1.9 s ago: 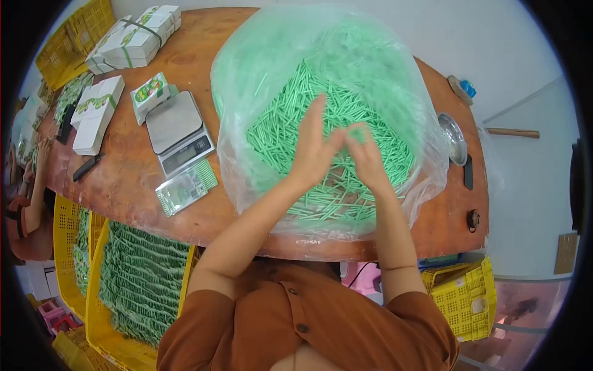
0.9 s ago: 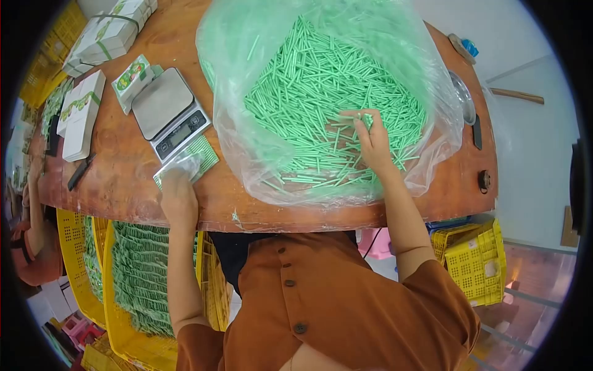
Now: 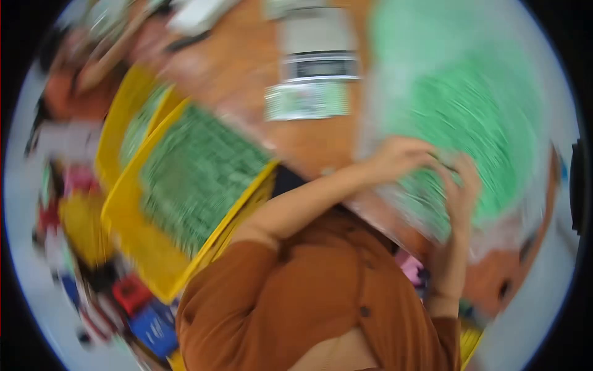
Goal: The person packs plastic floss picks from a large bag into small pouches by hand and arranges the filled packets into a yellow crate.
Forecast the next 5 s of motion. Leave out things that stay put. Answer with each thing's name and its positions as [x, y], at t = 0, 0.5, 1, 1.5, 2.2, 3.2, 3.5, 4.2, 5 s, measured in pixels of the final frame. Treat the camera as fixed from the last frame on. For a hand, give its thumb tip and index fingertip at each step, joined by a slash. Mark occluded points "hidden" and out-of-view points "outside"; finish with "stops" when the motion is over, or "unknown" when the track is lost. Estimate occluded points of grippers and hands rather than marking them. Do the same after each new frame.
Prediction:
small printed pouch: [298, 101] [298, 101] [298, 101] [298, 101] [298, 101] [429, 173] [425, 175] [162, 173] hidden
bunch of green floss picks: hidden hidden hidden [484, 158] [493, 163] [489, 166] [437, 167] hidden hidden
left hand: [425, 159]/[430, 155] [158, 192]/[156, 190] [174, 156]/[164, 152] [406, 157]/[407, 153] [423, 148]/[434, 114] [425, 181]/[421, 169] [425, 170]/[427, 168] [171, 177]/[167, 166] [165, 166]/[155, 159]
right hand: [439, 170]/[445, 161] [332, 230]/[327, 225] [485, 197]/[487, 180] [482, 161]/[479, 160] [482, 154]/[481, 147] [485, 158]/[467, 152] [458, 169]/[452, 147] [357, 187]/[365, 160] [467, 183]/[475, 161]

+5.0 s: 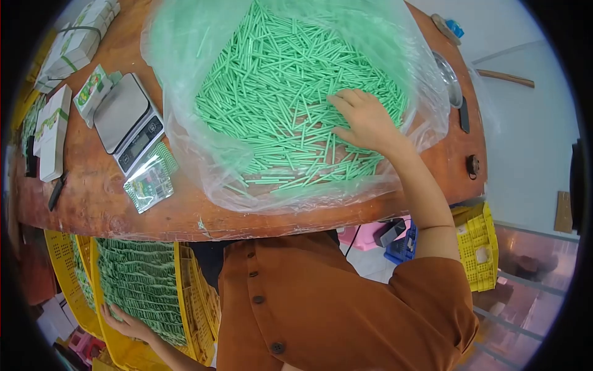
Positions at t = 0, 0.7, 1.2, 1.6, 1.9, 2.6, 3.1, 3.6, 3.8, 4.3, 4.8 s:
small printed pouch: [149, 186] [149, 186] [149, 186] [150, 180] [148, 179] [282, 159] hidden hidden hidden hidden hidden
bunch of green floss picks: hidden [305, 92] [324, 82] [294, 112] [313, 110] [311, 124] hidden hidden hidden hidden hidden
bunch of green floss picks: hidden hidden hidden hidden hidden hidden hidden hidden hidden [365, 92] [319, 107]
left hand: [111, 304]/[103, 303] [163, 235]/[160, 225] [337, 93]/[319, 59] [150, 202]/[143, 182] [152, 200]/[149, 190] [284, 169]/[269, 163] [234, 189]/[228, 165] [130, 316]/[131, 317] [124, 312]/[126, 318] [109, 261]/[105, 255] [226, 141]/[214, 103]
right hand: [338, 127]/[330, 101] [308, 103]/[312, 97] [315, 80]/[309, 69] [292, 115]/[295, 103] [303, 118]/[303, 109] [295, 118]/[283, 126] [273, 161]/[266, 157] [244, 259]/[234, 256] [362, 129]/[353, 120] [358, 102]/[360, 92] [319, 115]/[320, 106]

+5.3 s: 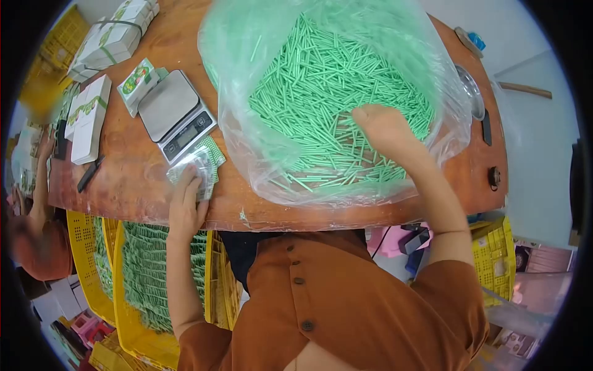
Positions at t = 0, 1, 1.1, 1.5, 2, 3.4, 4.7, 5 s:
small printed pouch: [192, 171] [324, 148] [318, 147] [242, 213] hidden hidden hidden hidden
small printed pouch: hidden [191, 172] [191, 172] [191, 172] [191, 172] [187, 170] [320, 151] [327, 154]
bunch of green floss picks: [354, 118] [331, 137] hidden hidden hidden hidden hidden hidden
left hand: [199, 193]/[198, 180] [320, 156]/[309, 152] [317, 143]/[316, 137] [242, 226]/[240, 212] [154, 300]/[146, 301] [198, 186]/[193, 169] [321, 159]/[314, 154] [332, 142]/[325, 141]
right hand: [362, 126]/[354, 113] [345, 116]/[323, 115] [335, 134]/[330, 124] [260, 208]/[232, 198] [361, 151]/[357, 142] [338, 126]/[333, 121] [327, 125]/[316, 138] [324, 123]/[318, 123]

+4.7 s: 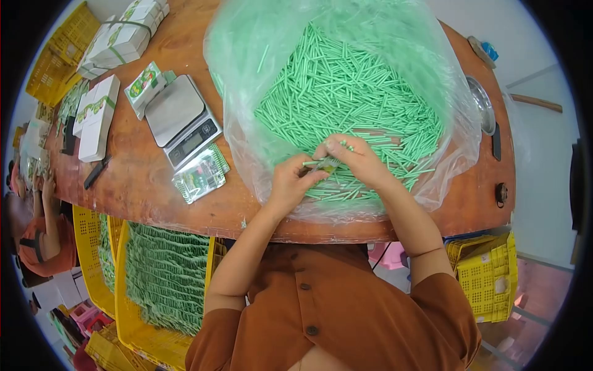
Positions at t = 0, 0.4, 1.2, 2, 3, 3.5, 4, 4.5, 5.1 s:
small printed pouch: [324, 165] [330, 169] [304, 197] [330, 144] [317, 122] [322, 126] [312, 134] [156, 261] hidden
bunch of green floss picks: hidden hidden [330, 154] [373, 110] hidden hidden hidden hidden hidden
left hand: [325, 173]/[317, 168] [336, 158]/[329, 156] [293, 204]/[297, 197] [325, 155]/[313, 152] [307, 135]/[310, 121] [297, 131]/[309, 112] [281, 142]/[291, 130] [156, 279]/[150, 267] [133, 291]/[131, 289]
right hand: [330, 142]/[319, 153] [328, 139]/[322, 138] [326, 165]/[334, 151] [356, 109]/[351, 115] [337, 109]/[329, 99] [382, 93]/[368, 90] [346, 133]/[339, 117] [218, 250]/[194, 254] [311, 196]/[312, 190]

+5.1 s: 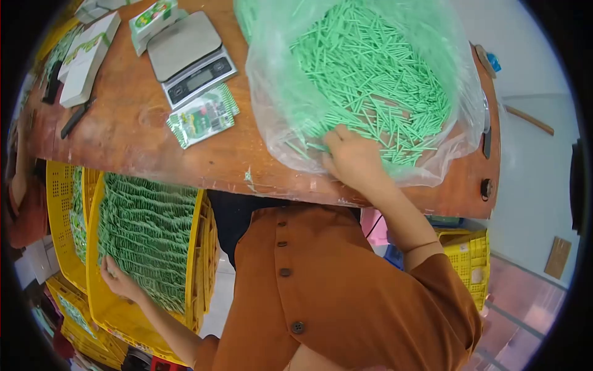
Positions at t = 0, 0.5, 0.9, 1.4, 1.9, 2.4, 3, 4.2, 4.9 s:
small printed pouch: [199, 120] [199, 120] [199, 120] [199, 120] [199, 120] [199, 120] [200, 118] [364, 113] [352, 93]
bunch of green floss picks: hidden hidden [352, 100] [397, 84] [381, 108] [414, 78] [381, 90] [410, 92] hidden
left hand: [107, 258]/[104, 256] [309, 121]/[312, 104] [293, 130]/[295, 118] [395, 83]/[384, 55] [390, 91]/[392, 57] [366, 90]/[362, 60] [203, 141]/[205, 128] [360, 124]/[349, 114] [331, 95]/[342, 88]
right hand: [329, 150]/[332, 144] [347, 122]/[351, 112] [362, 110]/[366, 104] [392, 94]/[385, 87] [376, 113]/[379, 103] [397, 83]/[396, 67] [383, 100]/[385, 97] [419, 68]/[403, 73] [401, 90]/[401, 76]

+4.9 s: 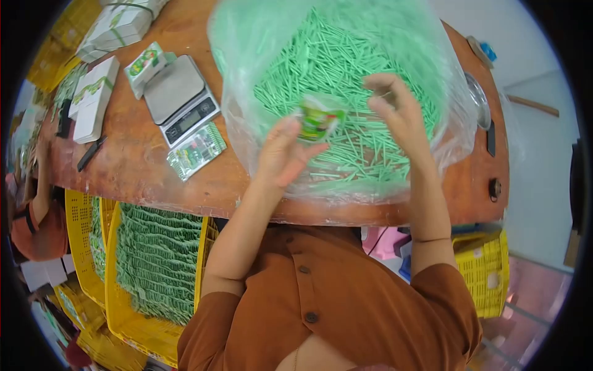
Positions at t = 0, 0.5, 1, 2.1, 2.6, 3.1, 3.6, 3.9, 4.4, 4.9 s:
small printed pouch: [319, 119] [308, 123] [230, 212] hidden hidden hidden hidden hidden hidden hidden
small printed pouch: [194, 154] [194, 154] [194, 154] [194, 154] [194, 154] [194, 154] [196, 154] [198, 158] [329, 144] [325, 138]
bunch of green floss picks: hidden hidden hidden hidden hidden [378, 104] [349, 117] [363, 125] [366, 127] hidden
left hand: [295, 125]/[307, 115] [292, 130]/[298, 119] [223, 221]/[216, 209] [120, 253]/[109, 243] [387, 111]/[384, 73] [214, 157]/[206, 137] [197, 174]/[196, 159] [201, 181]/[202, 166] [323, 157]/[313, 149] [318, 136]/[315, 133]
right hand: [358, 109]/[358, 94] [390, 108]/[391, 101] [236, 218]/[226, 222] [381, 130]/[381, 123] [375, 112]/[369, 99] [358, 103]/[357, 94] [334, 117]/[334, 116] [346, 121]/[347, 118] [372, 101]/[355, 115] [347, 108]/[331, 103]

